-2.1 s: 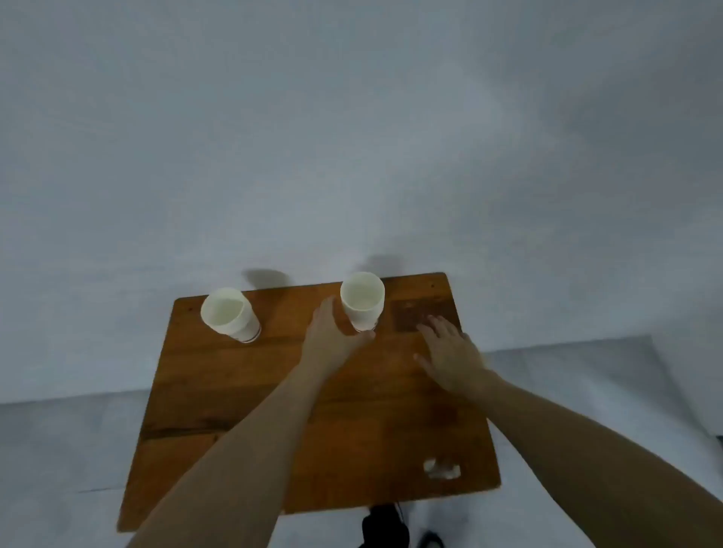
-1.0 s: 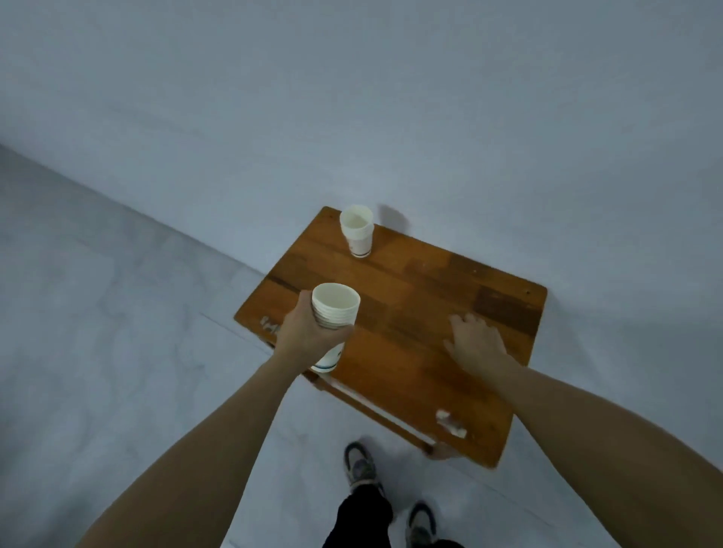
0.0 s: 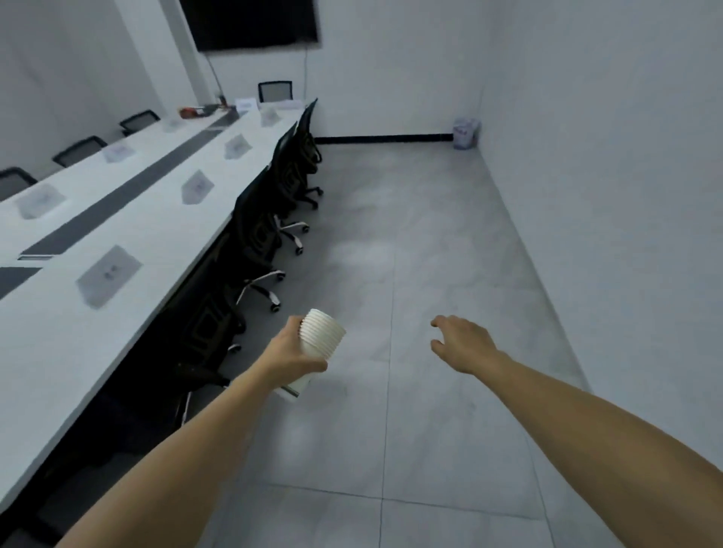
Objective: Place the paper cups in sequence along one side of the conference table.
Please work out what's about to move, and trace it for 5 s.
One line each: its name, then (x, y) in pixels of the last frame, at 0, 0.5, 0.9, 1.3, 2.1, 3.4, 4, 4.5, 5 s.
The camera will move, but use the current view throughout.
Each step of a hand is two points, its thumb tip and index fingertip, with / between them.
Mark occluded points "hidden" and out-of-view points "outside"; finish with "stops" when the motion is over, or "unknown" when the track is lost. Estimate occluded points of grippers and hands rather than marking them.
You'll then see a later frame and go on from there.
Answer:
stack of white paper cups: (315, 342) (245, 264) (192, 246) (135, 222) (81, 216) (44, 264) (147, 182) (189, 154) (172, 144)
left hand: (325, 362)/(309, 322) (254, 280)/(239, 261) (202, 262)/(184, 248) (147, 236)/(128, 226) (98, 225)/(71, 221) (61, 267)/(35, 272) (158, 190)/(140, 185) (195, 162)/(181, 156) (181, 151)/(165, 145)
right hand: (434, 339)/(436, 320) (330, 241)/(328, 236) (243, 221)/(239, 219) (159, 204)/(160, 205) (86, 215)/(87, 212) (85, 251)/(92, 252) (175, 176)/(176, 178) (199, 148)/(200, 149) (175, 143)/(176, 143)

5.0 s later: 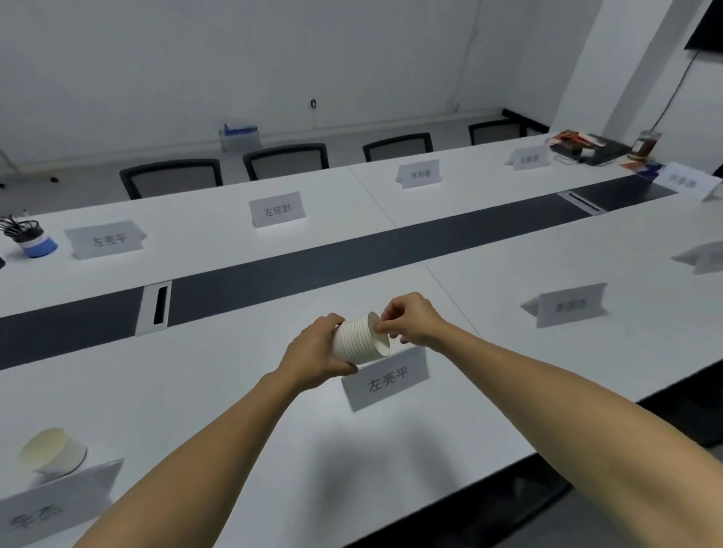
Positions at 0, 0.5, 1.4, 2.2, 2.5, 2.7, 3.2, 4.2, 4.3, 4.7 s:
stack of white paper cups: (360, 339) (318, 330) (341, 365) (558, 336) (645, 325) (655, 314) (608, 258) (536, 295) (541, 293) (607, 265)
white paper cup: hidden (342, 304) (365, 345) stops
left hand: (359, 370)/(348, 328) (327, 355)/(306, 327) (351, 390)/(328, 364) (562, 365)/(545, 327) (652, 353)/(628, 316) (664, 342)/(639, 306) (616, 280)/(595, 252) (551, 309)/(524, 293) (556, 308)/(528, 291) (618, 286)/(594, 261)
right hand: (378, 329)/(383, 327) (360, 291)/(357, 292) (392, 324)/(397, 324) (627, 326)/(625, 329) (681, 307)/(684, 309) (670, 303)/(675, 302) (618, 254)/(620, 253) (565, 275)/(561, 275) (567, 272)/(566, 273) (637, 255)/(633, 254)

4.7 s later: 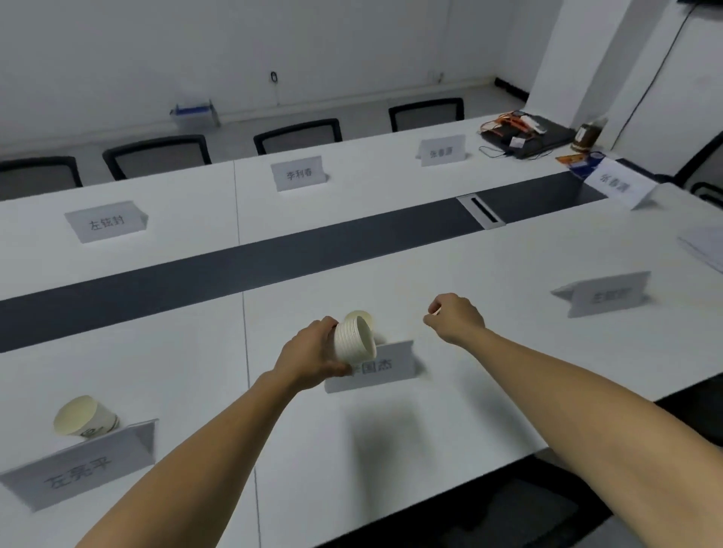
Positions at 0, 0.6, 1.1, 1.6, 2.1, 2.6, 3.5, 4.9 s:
stack of white paper cups: (354, 340) (647, 380) outside (718, 263) (627, 259) (627, 282) outside outside
white paper cup: hidden hidden hidden hidden (630, 220) (592, 265) stops
left hand: (355, 374)/(343, 333) (648, 415)/(625, 362) outside (722, 291)/(700, 251) (643, 277)/(612, 254) (647, 297)/(611, 279) outside outside
right hand: (430, 316)/(432, 313) (718, 372)/(720, 374) outside outside (656, 212)/(650, 212) (612, 261)/(606, 259) outside outside

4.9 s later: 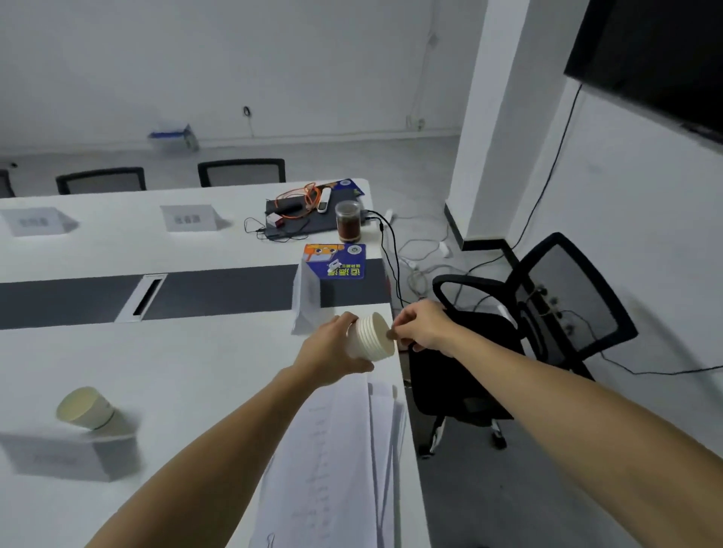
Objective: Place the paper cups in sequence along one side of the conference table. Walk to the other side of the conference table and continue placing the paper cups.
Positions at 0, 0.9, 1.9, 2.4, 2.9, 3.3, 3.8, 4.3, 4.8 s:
stack of white paper cups: (369, 338) (317, 307) (255, 342) (298, 458) outside hidden hidden hidden hidden
white paper cup: hidden (334, 278) (276, 284) (306, 278) hidden hidden hidden hidden hidden
left hand: (374, 364)/(362, 322) (337, 319)/(308, 306) (274, 348)/(245, 346) (331, 461)/(283, 468) outside unknown
right hand: (389, 336)/(394, 334) (336, 278)/(336, 277) (285, 277)/(285, 274) (295, 363)/(286, 362) outside outside unknown

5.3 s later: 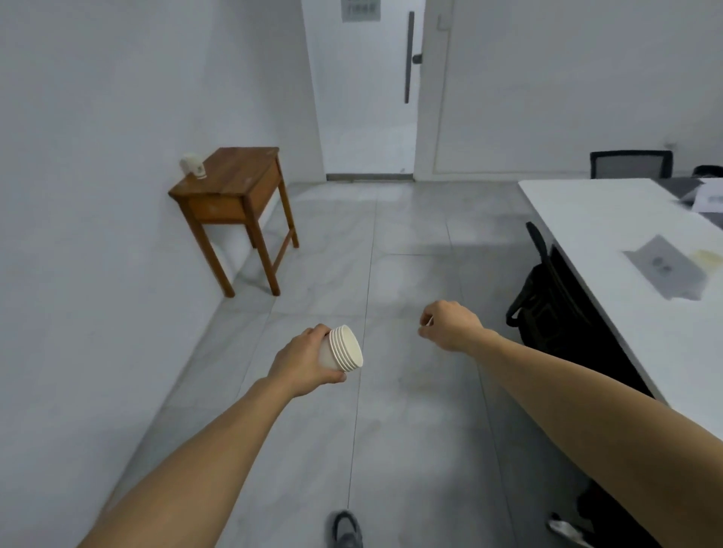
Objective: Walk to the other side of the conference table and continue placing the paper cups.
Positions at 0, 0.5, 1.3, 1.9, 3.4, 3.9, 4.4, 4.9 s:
stack of white paper cups: (341, 349) (361, 194) (430, 119) (489, 97) (678, 117) (695, 147) (705, 150) (710, 115)
white paper cup: hidden hidden hidden hidden (717, 138) outside stops
left hand: (349, 378)/(334, 335) (362, 206)/(357, 190) (429, 125)/(429, 116) (484, 102)/(490, 96) (662, 119)/(682, 118) (678, 145)/(697, 148) (689, 147)/(707, 152) (693, 116)/(715, 115)
right hand: (420, 331)/(423, 328) (405, 192)/(408, 194) (456, 124)/(459, 126) (508, 103)/(511, 105) (714, 119)/(713, 122) outside outside outside

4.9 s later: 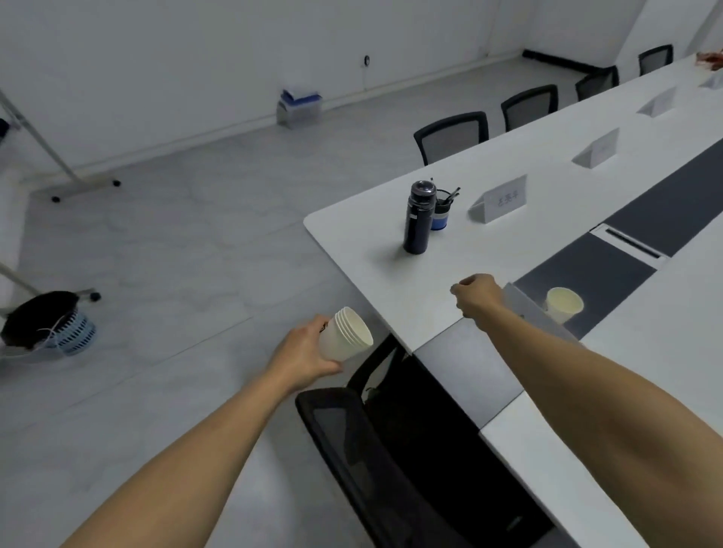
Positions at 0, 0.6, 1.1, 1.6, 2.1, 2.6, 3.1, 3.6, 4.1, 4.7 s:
stack of white paper cups: (345, 336) (153, 303) (142, 191) (191, 123) (287, 101) (349, 86) (407, 78) (464, 90) (488, 129) (487, 140)
white paper cup: hidden hidden hidden hidden hidden hidden hidden (478, 93) (530, 170) (520, 193)
left hand: (344, 369)/(333, 326) (148, 332)/(145, 298) (137, 209)/(135, 190) (183, 135)/(188, 121) (277, 110)/(287, 98) (338, 93)/(351, 84) (394, 83)/(410, 76) (451, 94)/(468, 89) (473, 128)/(491, 130) (474, 137)/(490, 140)
right hand: (455, 290)/(457, 296) (264, 264)/(268, 268) (215, 173)/(218, 176) (236, 123)/(240, 126) (308, 101)/(312, 106) (357, 89)/(359, 90) (411, 84)/(412, 83) (480, 96)/(481, 96) (529, 169)/(534, 176) (517, 191)/(518, 202)

